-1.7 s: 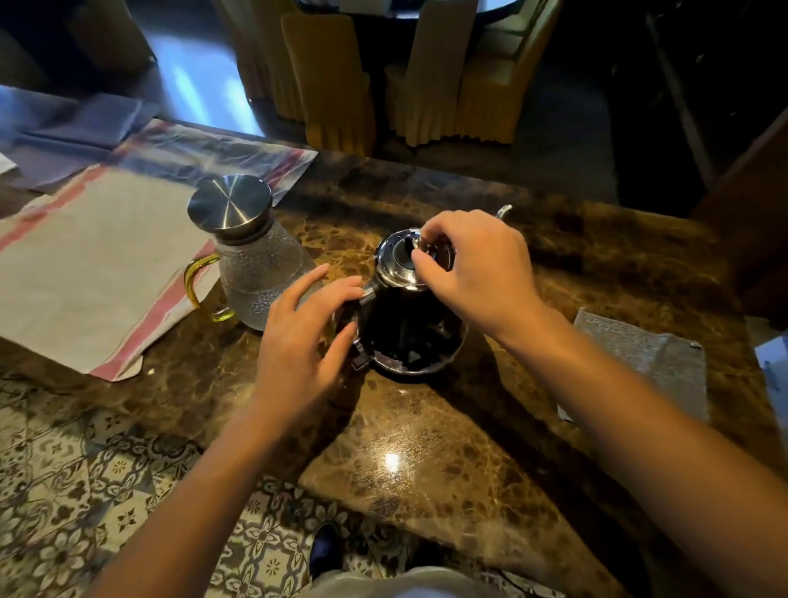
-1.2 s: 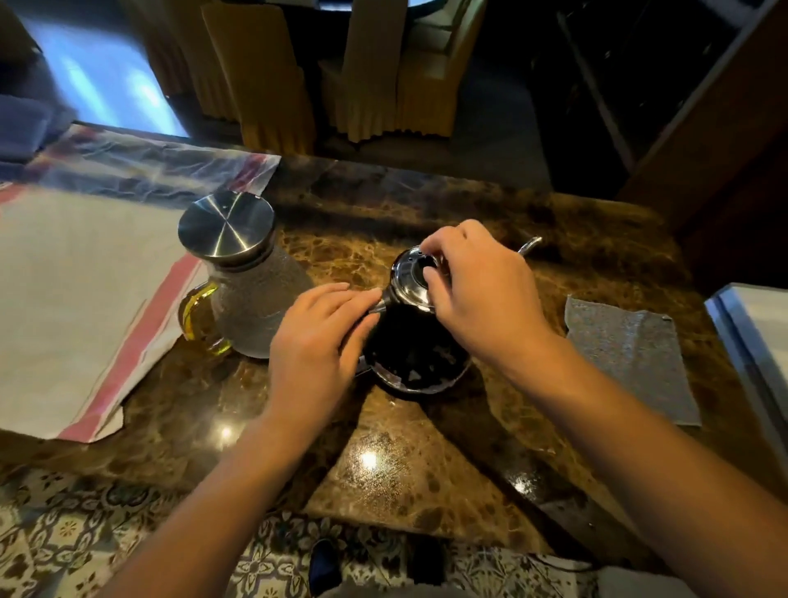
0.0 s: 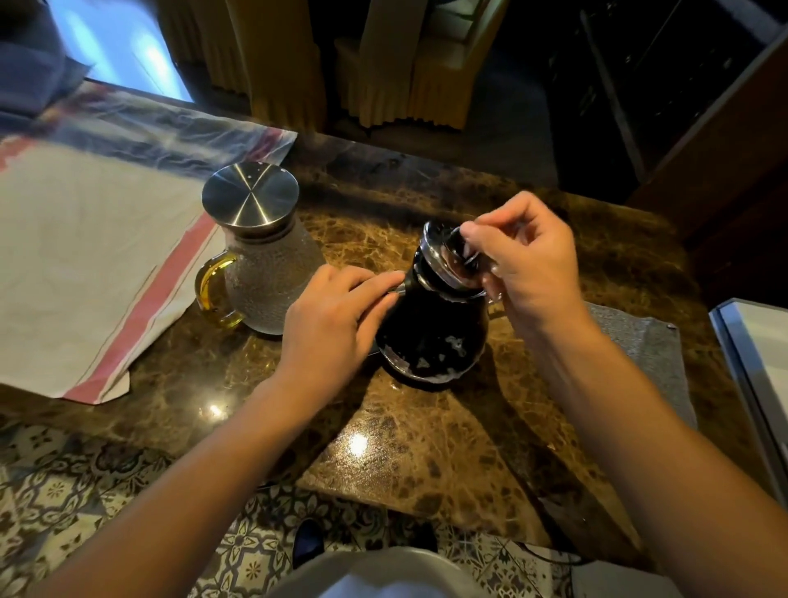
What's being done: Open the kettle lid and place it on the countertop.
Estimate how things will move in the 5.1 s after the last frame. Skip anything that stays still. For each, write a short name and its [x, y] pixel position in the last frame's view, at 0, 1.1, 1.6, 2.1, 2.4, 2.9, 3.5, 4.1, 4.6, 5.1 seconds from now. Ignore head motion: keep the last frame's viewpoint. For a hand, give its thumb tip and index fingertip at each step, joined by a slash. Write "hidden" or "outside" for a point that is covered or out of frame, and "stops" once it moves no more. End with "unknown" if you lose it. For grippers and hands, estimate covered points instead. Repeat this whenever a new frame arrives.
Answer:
black gooseneck kettle: [433, 321] [441, 313] [441, 311] [439, 311] [441, 311] [443, 307] [428, 313] stops
small chrome kettle lid with knob: [453, 256] [523, 356] [497, 419] [499, 424] stops
left hand: [387, 295]/[392, 269] [408, 308]/[401, 285] [412, 311]/[403, 295] [413, 312]/[404, 292] [414, 329]/[404, 289] [431, 356]/[426, 303] [316, 326]/[311, 296] [206, 288]/[204, 257] [209, 294]/[197, 246] [203, 287]/[207, 246]
right hand: [460, 230]/[477, 232] [531, 345]/[540, 341] [497, 417]/[503, 410] [501, 404]/[500, 402] [516, 269]/[512, 251] [489, 256]/[477, 232] [453, 219]/[464, 172] [201, 225]/[204, 165] [204, 230]/[198, 180] [206, 233]/[186, 184]

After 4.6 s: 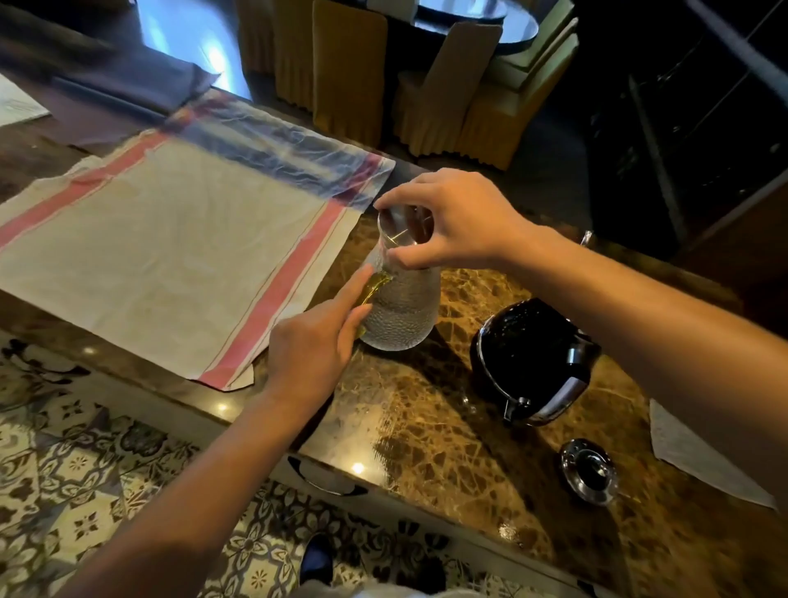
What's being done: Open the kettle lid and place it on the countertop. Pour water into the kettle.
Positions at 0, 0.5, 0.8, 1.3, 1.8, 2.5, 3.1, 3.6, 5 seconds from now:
black gooseneck kettle: [539, 355] [539, 355] [539, 355] [539, 355] [539, 355] [539, 355] [539, 355] [539, 355] [547, 340]
flat round steel pitcher lid: [405, 224] [400, 219] [399, 227] [484, 200] [525, 271] [597, 489] [522, 486] [520, 481] [522, 489]
left hand: [363, 308]/[359, 264] [364, 302]/[368, 265] [364, 306]/[368, 265] [373, 310]/[376, 271] [373, 313]/[376, 278] [382, 315]/[380, 280] [375, 313]/[372, 280] [373, 315]/[371, 280] [397, 294]/[381, 328]
right hand: [382, 253]/[374, 208] [380, 256]/[362, 209] [380, 257]/[367, 213] [479, 178]/[482, 160] [546, 245]/[503, 243] [603, 522]/[605, 439] [487, 504]/[515, 449] [479, 495]/[522, 439] [574, 355]/[546, 392]

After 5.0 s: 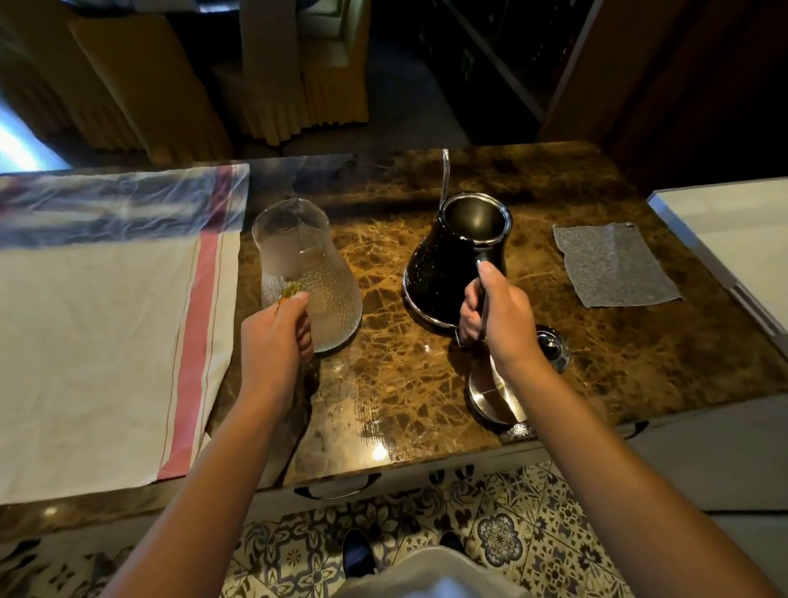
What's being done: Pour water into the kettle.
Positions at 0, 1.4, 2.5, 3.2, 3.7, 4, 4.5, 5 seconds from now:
textured glass pitcher with yellow handle: [309, 281] [362, 243] [387, 243] [388, 234] [371, 234] [369, 231] [369, 232] [371, 225]
left hand: [304, 293]/[304, 332] [318, 221]/[315, 278] [414, 177]/[351, 202] [429, 162]/[371, 185] [407, 165]/[358, 184] [413, 166]/[368, 185] [417, 164]/[377, 185] [432, 165]/[371, 177]
right hand: [481, 263]/[473, 307] [476, 271]/[476, 312] [473, 274]/[473, 312] [468, 274]/[476, 315] [474, 273]/[474, 316] stops

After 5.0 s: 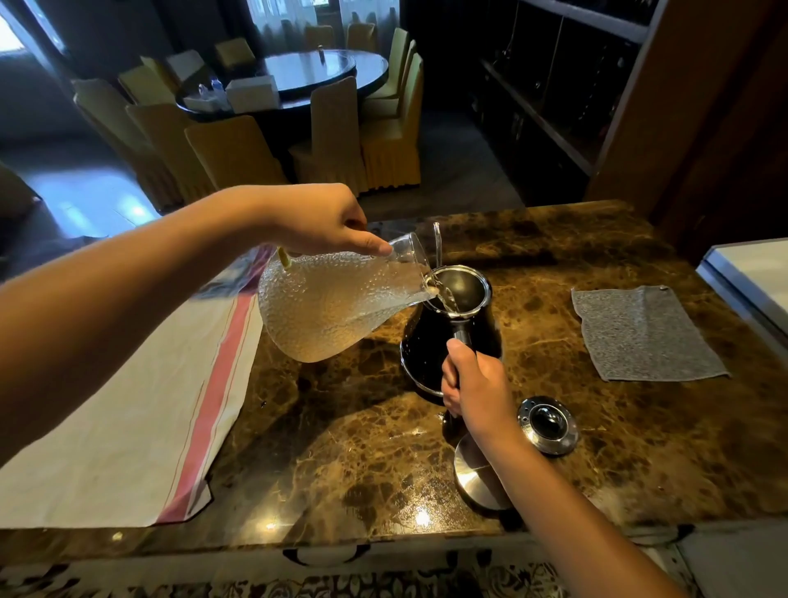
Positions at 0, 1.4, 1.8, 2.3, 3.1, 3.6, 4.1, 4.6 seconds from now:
textured glass pitcher with yellow handle: [341, 300] [339, 296] [339, 303] [339, 304] [343, 314] [348, 329] [300, 314] [301, 336]
left hand: [394, 247]/[345, 257] [400, 249]/[352, 253] [392, 246]/[348, 260] [391, 246]/[341, 258] [379, 256]/[336, 274] [359, 269]/[321, 300] [258, 273]/[272, 319] [250, 317]/[256, 356]

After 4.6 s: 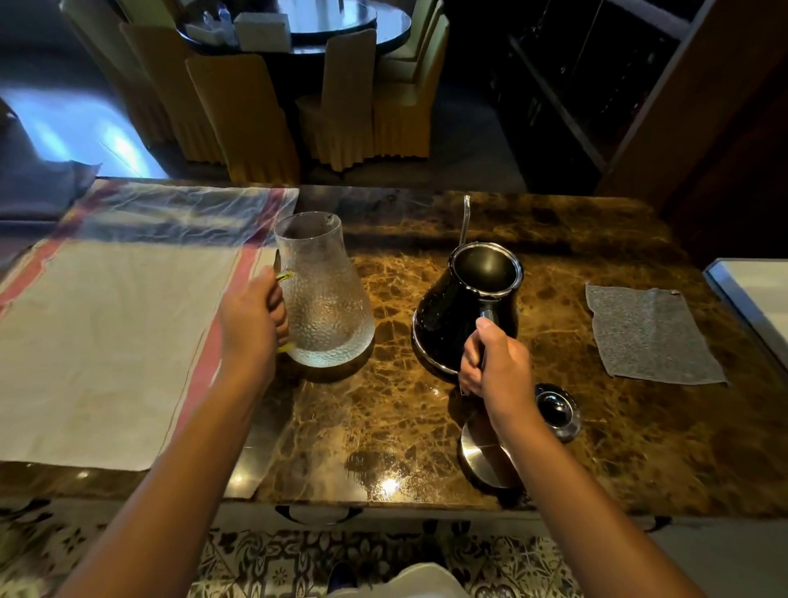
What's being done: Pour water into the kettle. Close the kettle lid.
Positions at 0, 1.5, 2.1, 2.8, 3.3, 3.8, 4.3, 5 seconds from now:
textured glass pitcher with yellow handle: [323, 296] [318, 303] [318, 303] [316, 303] [315, 311] [314, 307] [307, 314] [318, 314]
flat round steel pitcher lid: [494, 451] [495, 442] [495, 447] [368, 289] [293, 239] [298, 243] stops
left hand: [269, 269]/[275, 311] [280, 307]/[297, 341] [283, 309]/[298, 342] [280, 308]/[299, 342] [283, 310]/[295, 331] [285, 308]/[297, 335] [283, 307]/[299, 324] [290, 312]/[301, 333]
right hand: [476, 320]/[474, 364] [475, 439]/[487, 391] [465, 475]/[476, 416] [352, 312]/[352, 259] [269, 242]/[264, 207] [275, 246]/[274, 216] [267, 259]/[273, 222] [298, 264]/[303, 220]

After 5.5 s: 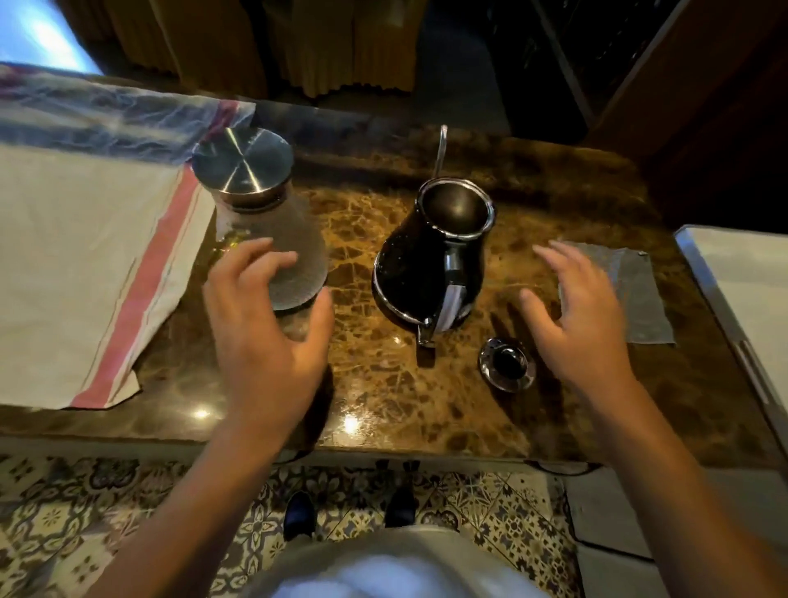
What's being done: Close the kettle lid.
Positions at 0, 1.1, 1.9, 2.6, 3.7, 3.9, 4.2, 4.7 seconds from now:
small chrome kettle lid with knob: [506, 364] [497, 355] [454, 212] [449, 225] stops
left hand: [320, 291]/[285, 260] [462, 303]/[445, 259] [435, 312]/[425, 260] stops
right hand: [524, 287]/[534, 249] [509, 343]/[513, 342] [466, 186]/[471, 181] [457, 201]/[462, 193] [444, 194]/[457, 198] [442, 200]/[459, 198] [440, 196]/[465, 208] [441, 196]/[460, 207]

